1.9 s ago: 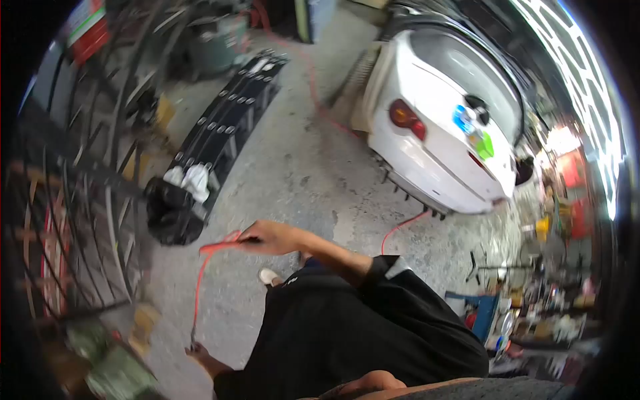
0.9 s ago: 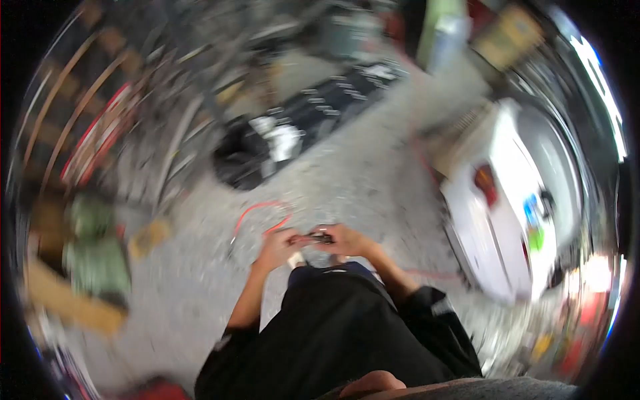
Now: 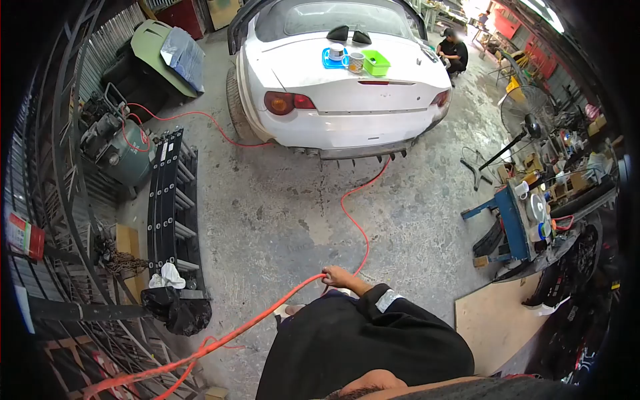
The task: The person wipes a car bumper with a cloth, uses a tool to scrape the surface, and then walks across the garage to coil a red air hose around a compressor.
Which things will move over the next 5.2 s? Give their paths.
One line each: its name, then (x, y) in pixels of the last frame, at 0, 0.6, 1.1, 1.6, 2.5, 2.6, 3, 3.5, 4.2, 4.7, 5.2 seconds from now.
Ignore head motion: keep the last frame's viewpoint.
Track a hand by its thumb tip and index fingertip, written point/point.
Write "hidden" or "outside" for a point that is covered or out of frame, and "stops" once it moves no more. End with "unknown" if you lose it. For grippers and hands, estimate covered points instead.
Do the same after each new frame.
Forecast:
red air hose: (224, 319) (250, 341) (275, 327) (274, 363) (227, 283) (227, 284) (155, 310) (154, 284) (133, 145) (97, 114) (95, 73)

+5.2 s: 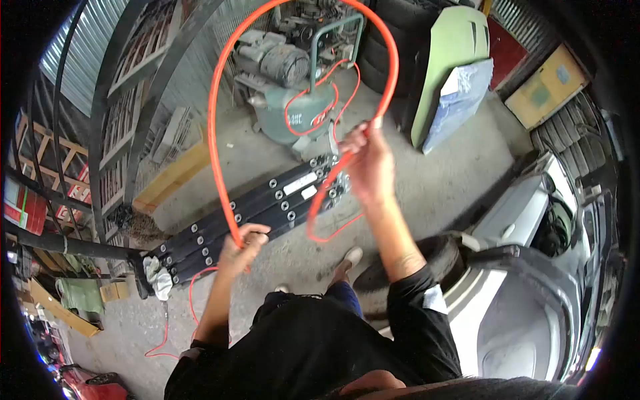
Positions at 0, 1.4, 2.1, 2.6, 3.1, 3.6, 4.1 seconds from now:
red air hose: (260, 12) (455, 23) (462, 25) (429, 48) (446, 42) (459, 55) (448, 62)
left hand: (264, 240)/(265, 232) (430, 23)/(401, 16) (492, 93)/(487, 94) (429, 94)/(423, 97) (431, 69)/(431, 73) (441, 88)/(439, 89) (412, 78)/(413, 78)
right hand: (382, 121)/(366, 130) outside outside (458, 19)/(455, 13) (468, 23)/(471, 17) (470, 25)/(475, 18) (470, 22)/(471, 22)

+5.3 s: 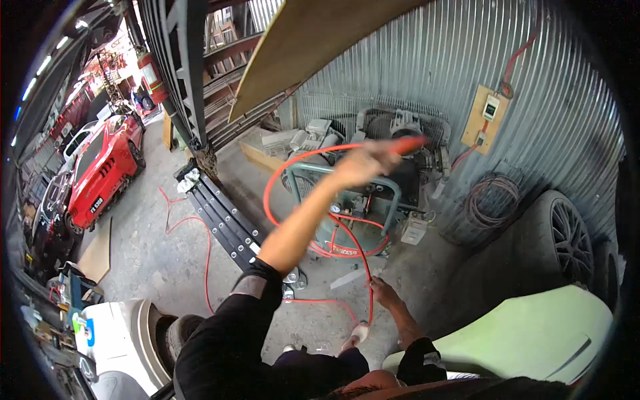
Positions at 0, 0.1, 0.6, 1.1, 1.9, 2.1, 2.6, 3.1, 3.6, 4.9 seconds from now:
red air hose: (320, 152) (374, 171) (375, 263) (341, 260) (383, 282) (395, 282) (335, 231) (354, 159) (356, 216) (321, 271)
left hand: (387, 166)/(398, 153) (440, 210)/(447, 198) (432, 276)/(438, 271) (377, 279)/(386, 262) (367, 317)/(371, 298) (357, 305)/(360, 296) (240, 207)/(243, 217) (240, 165)/(245, 175) (275, 215)/(273, 223) (266, 292)/(258, 301)
right hand: (370, 286)/(367, 285) (376, 294)/(372, 292) (380, 322)/(389, 319) (421, 245)/(399, 242) (518, 180)/(498, 179) (563, 151)/(550, 160) (556, 256)/(545, 258) (523, 244)/(517, 247) (448, 298)/(443, 300) (372, 308)/(364, 307)

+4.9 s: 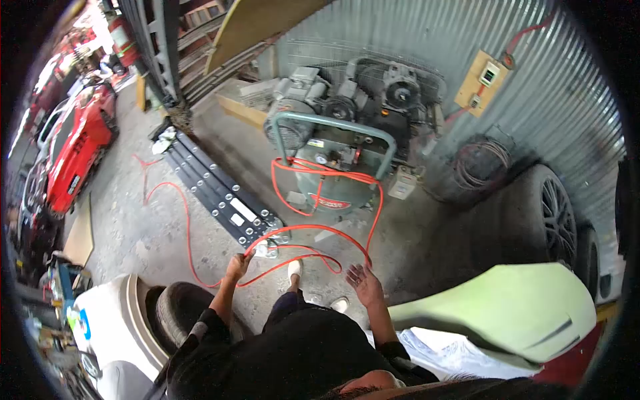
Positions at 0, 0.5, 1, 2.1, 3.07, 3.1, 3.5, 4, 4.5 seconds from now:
red air hose: (310, 227) (283, 201) (270, 190) (254, 190) (230, 226) (233, 226) (303, 220) (240, 205) (242, 152)
left hand: (255, 254)/(246, 264) (221, 237)/(217, 254) (220, 205)/(218, 215) (209, 184)/(216, 178) (196, 179)/(197, 161) (195, 177)/(194, 161) (250, 237)/(247, 235) (163, 285)/(164, 296) (144, 197)/(151, 196)
right hand: (367, 267)/(359, 266) (280, 283)/(281, 259) (257, 275)/(263, 257) (234, 253)/(241, 247) (263, 269)/(265, 276) (270, 269)/(270, 276) (381, 261)/(363, 281) (320, 214)/(325, 235) (258, 192)/(256, 210)

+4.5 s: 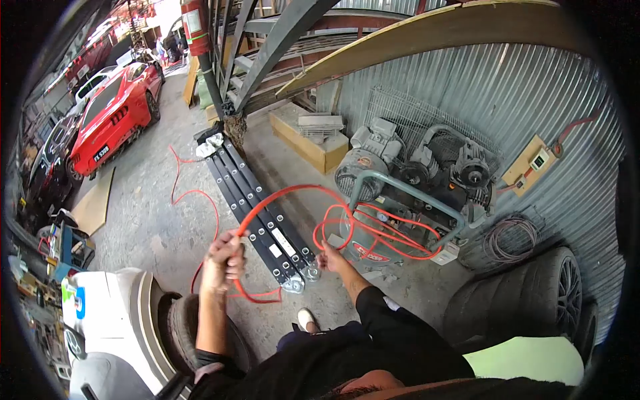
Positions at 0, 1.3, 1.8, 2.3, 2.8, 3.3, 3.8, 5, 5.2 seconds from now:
red air hose: (335, 205) (392, 185) (392, 210) (397, 226) (392, 235) (392, 239) (372, 235) (395, 217) (411, 220)
left hand: (235, 238)/(243, 238) (428, 204)/(429, 197) (421, 230)/(421, 226) (466, 229)/(461, 232) (425, 295)/(423, 285) (322, 335)/(314, 330) (292, 251)/(283, 258) (367, 166)/(361, 166) (366, 229)/(363, 229)
right hand: (324, 240)/(318, 257) (323, 173)/(311, 175) (355, 241)/(339, 244) (440, 263)/(432, 260) (451, 269)/(450, 273) (426, 271)/(422, 275) (404, 264)/(400, 269) (428, 192)/(420, 200) (456, 192)/(452, 195)

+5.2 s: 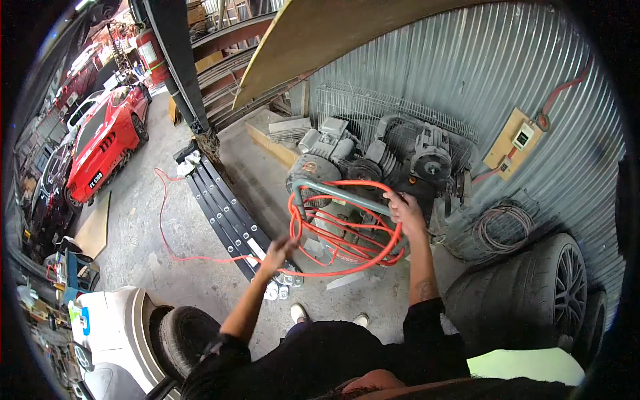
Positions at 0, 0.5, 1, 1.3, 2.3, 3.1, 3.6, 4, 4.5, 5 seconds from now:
red air hose: (340, 230) (349, 240) (344, 240) (340, 234) (327, 243) (360, 236) (406, 240) (349, 240) (333, 238) (312, 247)
left hand: (295, 242)/(296, 241) (367, 297)/(364, 280) (341, 314)/(338, 295) (323, 309)/(320, 303) (256, 229)/(256, 235) (332, 171)/(329, 184) (384, 237)/(379, 238) (349, 324)/(340, 323) (329, 338)/(315, 337) (248, 310)/(247, 307)
right hand: (390, 194)/(388, 197) (419, 241)/(417, 237) (380, 279)/(376, 284) (386, 284)/(378, 292) (267, 301)/(265, 288) (309, 274)/(306, 282) (433, 243)/(417, 245) (425, 239)/(421, 234) (346, 306)/(349, 296) (388, 318)/(395, 325)

